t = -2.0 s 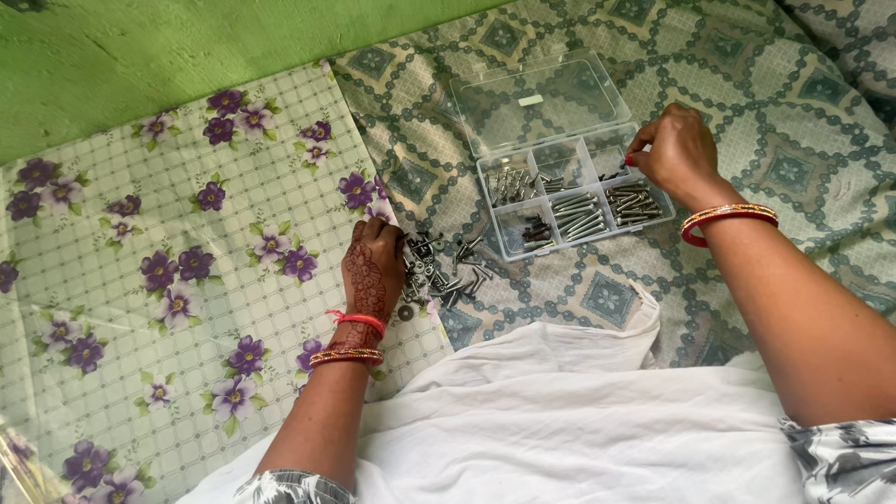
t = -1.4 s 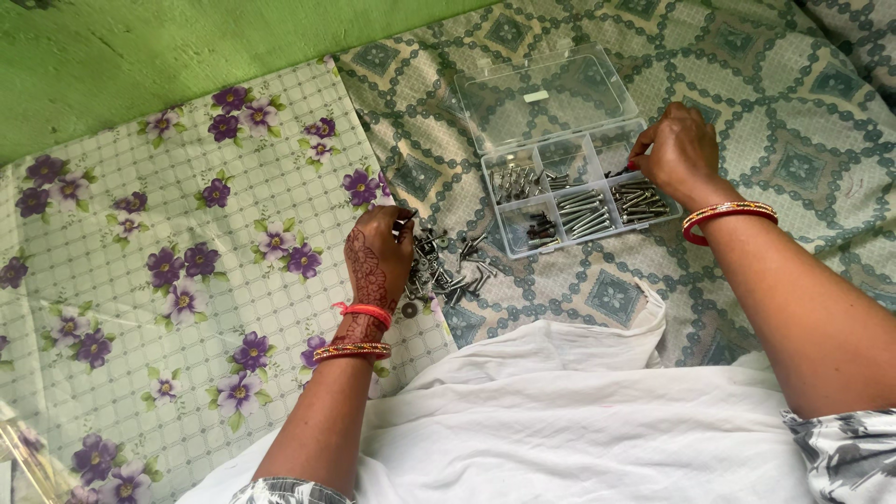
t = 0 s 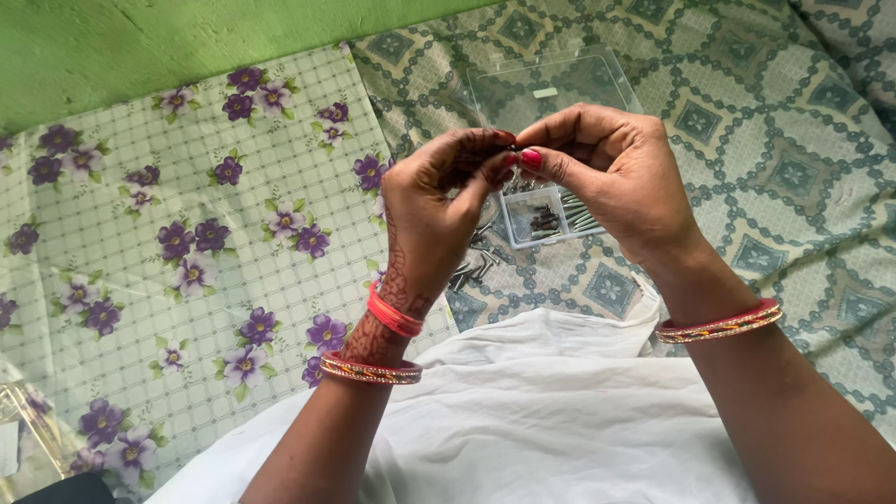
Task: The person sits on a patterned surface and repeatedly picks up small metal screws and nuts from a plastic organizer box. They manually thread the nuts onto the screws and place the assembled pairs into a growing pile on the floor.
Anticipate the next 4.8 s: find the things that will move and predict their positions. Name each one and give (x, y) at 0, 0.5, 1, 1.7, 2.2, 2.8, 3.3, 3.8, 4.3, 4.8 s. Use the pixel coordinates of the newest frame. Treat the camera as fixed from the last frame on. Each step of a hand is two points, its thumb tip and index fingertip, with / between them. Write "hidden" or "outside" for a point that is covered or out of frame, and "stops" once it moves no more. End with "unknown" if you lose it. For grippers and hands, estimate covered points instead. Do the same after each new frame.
small dark screw: (514, 150) (514, 145) (510, 144) (509, 141) (511, 142) (509, 139) (619, 89) (617, 157) hidden hidden
left hand: (498, 157)/(508, 134) (505, 154)/(507, 130) (500, 151)/(501, 128) (503, 152)/(505, 127) (502, 149)/(503, 129) (500, 145)/(498, 124) (478, 146)/(482, 121) (474, 153)/(477, 138) (478, 154)/(480, 143) (482, 160)/(482, 147)
right hand: (530, 155)/(521, 139) (532, 147)/(524, 136) (531, 145)/(522, 139) (531, 147)/(519, 144) (529, 143)/(520, 141) (530, 141)/(519, 143) (621, 98)/(621, 90) (627, 151)/(625, 146) (623, 151)/(621, 150) (629, 131)/(625, 124)

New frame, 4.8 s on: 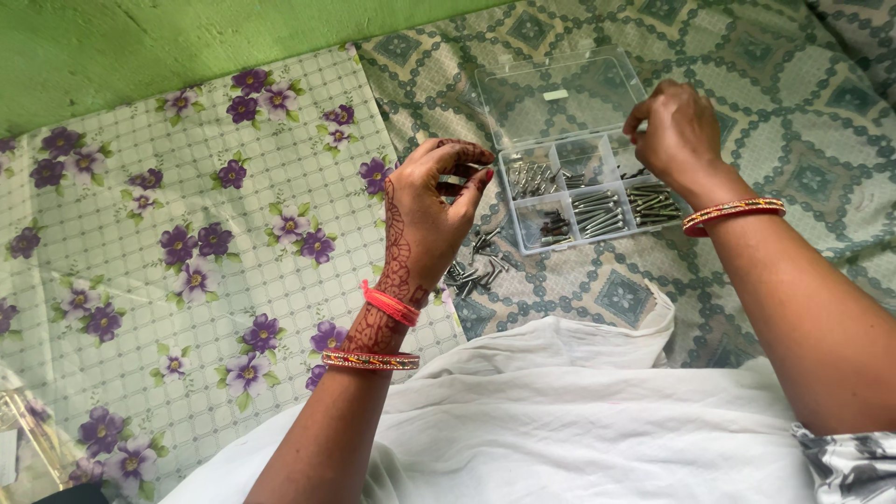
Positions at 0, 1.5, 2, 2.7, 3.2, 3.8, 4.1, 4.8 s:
small dark screw: hidden hidden (460, 213) (518, 178) (523, 174) stops
left hand: (488, 171)/(488, 158) (420, 237)/(429, 235) (450, 212)/(457, 207) (514, 181)/(513, 163) (517, 184)/(516, 166) (505, 176)/(514, 158) (509, 176)/(512, 160) (513, 176)/(511, 158)
right hand: (634, 141)/(630, 134) (530, 208)/(520, 198) (519, 211)/(510, 197) (533, 181)/(526, 174) (538, 170)/(530, 173) (537, 174)/(525, 177) (532, 175)/(526, 171) (535, 172)/(529, 169)

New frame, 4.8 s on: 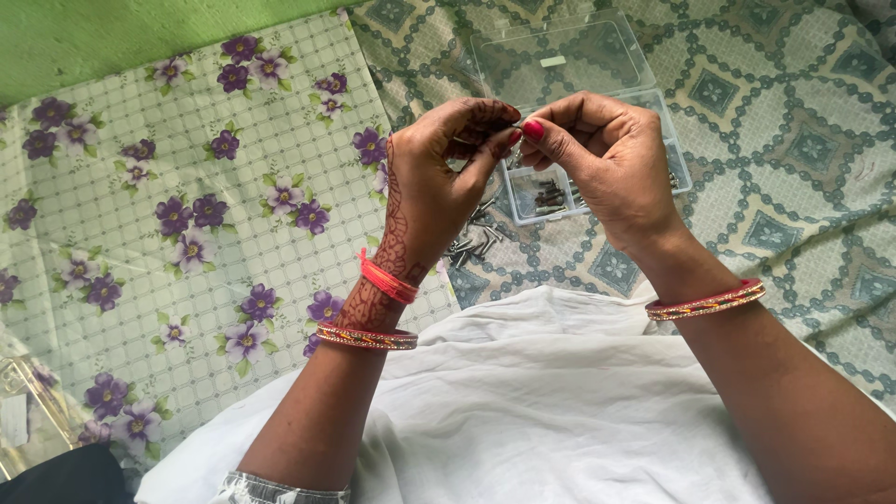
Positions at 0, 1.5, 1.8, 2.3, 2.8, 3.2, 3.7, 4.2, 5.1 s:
small dark screw: (518, 125) (627, 126) hidden hidden hidden hidden hidden hidden hidden
small dark screw: hidden hidden hidden hidden (492, 135) (523, 125) (517, 112) stops
left hand: (510, 132)/(508, 112) (407, 203)/(404, 192) (410, 211)/(409, 199) (421, 215)/(419, 211) (489, 149)/(490, 135) (511, 121)/(517, 115) (499, 112)/(510, 98) (506, 108)/(511, 97) (499, 111)/(508, 92)
right hand: (534, 127)/(527, 125) (635, 120)/(638, 112) (629, 96)/(636, 84) (491, 187)/(476, 188) (510, 127)/(501, 119) (534, 129)/(529, 115) (532, 111)/(522, 116) (527, 114)/(527, 100) (532, 111)/(522, 112)

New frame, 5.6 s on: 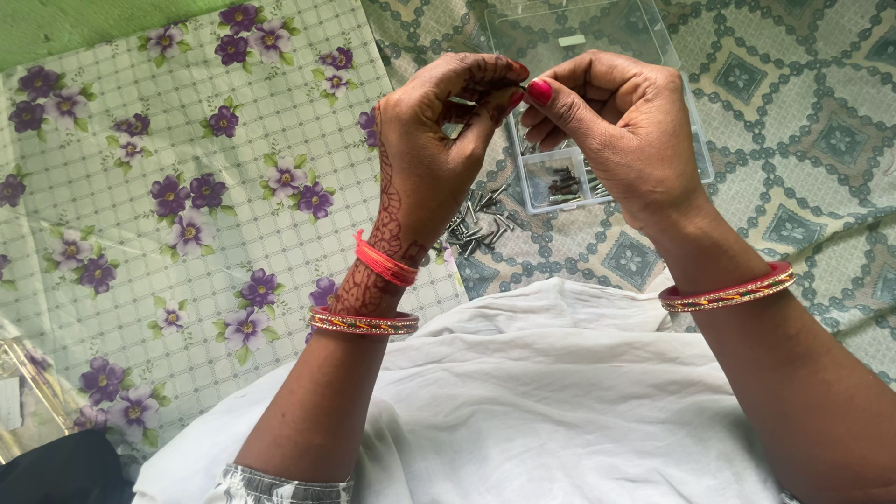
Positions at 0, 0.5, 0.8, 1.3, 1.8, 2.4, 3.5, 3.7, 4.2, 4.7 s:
small dark screw: (522, 87) (523, 87) (644, 23) (648, 105) (642, 112) hidden hidden hidden hidden hidden
small dark screw: hidden hidden hidden hidden hidden hidden hidden (454, 149) (518, 89) (543, 93)
left hand: (498, 92)/(513, 65) (511, 93)/(517, 66) (492, 115)/(485, 80) (466, 158)/(451, 140) (472, 169)/(456, 145) (432, 179)/(427, 172) (417, 201)/(410, 194) (454, 154)/(453, 138) (501, 104)/(498, 83) (528, 103)/(522, 81)
right hand: (538, 93)/(531, 93) (541, 88)/(534, 77) (654, 29)/(655, 22) (656, 106)/(657, 91) (652, 110)/(652, 98) (647, 44)/(649, 39) (560, 119)/(547, 99) (550, 123)/(536, 99) (549, 105)/(540, 76) (565, 93)/(547, 97)

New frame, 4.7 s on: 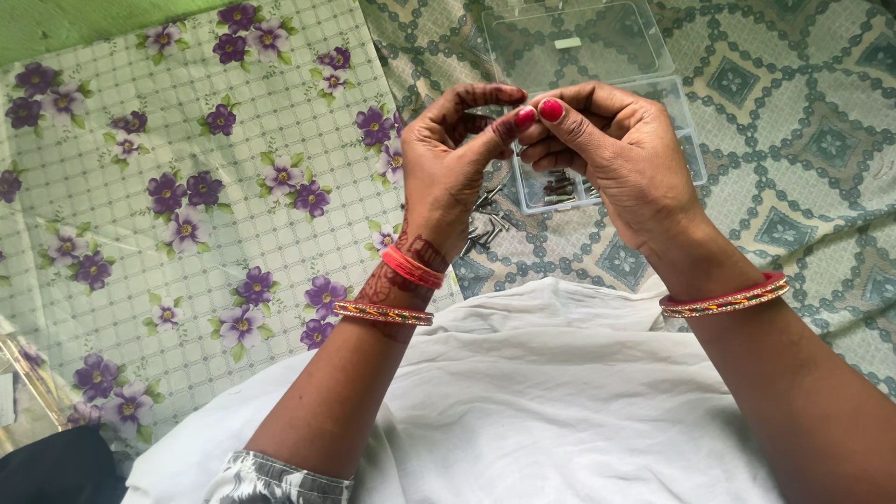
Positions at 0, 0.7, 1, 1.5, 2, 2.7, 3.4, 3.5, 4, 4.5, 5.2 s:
small dark screw: (533, 108) (540, 116) (534, 117) (531, 106) (530, 110) (535, 106) (532, 112) (533, 110) (657, 44) (637, 106) hidden
left hand: (519, 117)/(513, 95) (535, 127)/(531, 108) (524, 119)/(526, 108) (515, 109)/(516, 91) (515, 112)/(522, 92) (520, 114)/(525, 94) (516, 116)/(520, 98) (517, 118)/(521, 102) (495, 149)/(488, 125) (472, 187)/(464, 172) (465, 196)/(459, 183)
right hand: (555, 109)/(538, 111) (558, 111)/(541, 120) (543, 124)/(541, 116) (548, 114)/(534, 114) (545, 118)/(536, 110) (548, 115)/(539, 112) (544, 114)/(542, 106) (547, 112)/(541, 106) (661, 52)/(664, 47) (644, 107)/(648, 95) (642, 101)/(651, 92)

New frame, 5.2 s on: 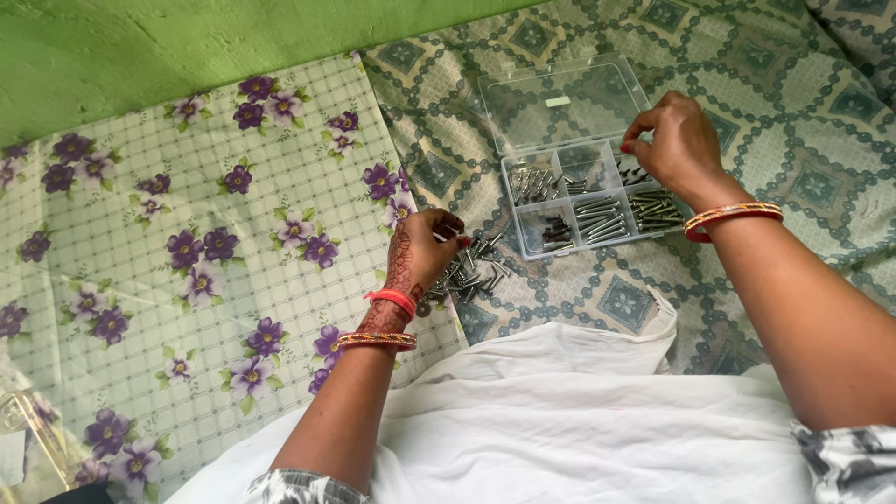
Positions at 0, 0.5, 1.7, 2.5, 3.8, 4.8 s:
small dark screw: hidden hidden hidden (481, 183) (520, 172) (518, 168)
left hand: (464, 240)/(457, 228) (432, 251)/(441, 243) (424, 244)/(424, 241) (473, 190)/(474, 188) (511, 173)/(513, 160) (509, 173)/(510, 164)
right hand: (626, 149)/(633, 141) (574, 176)/(572, 171) (537, 208)/(534, 195) (528, 197)/(522, 176) (529, 173)/(524, 168) (528, 173)/(524, 162)

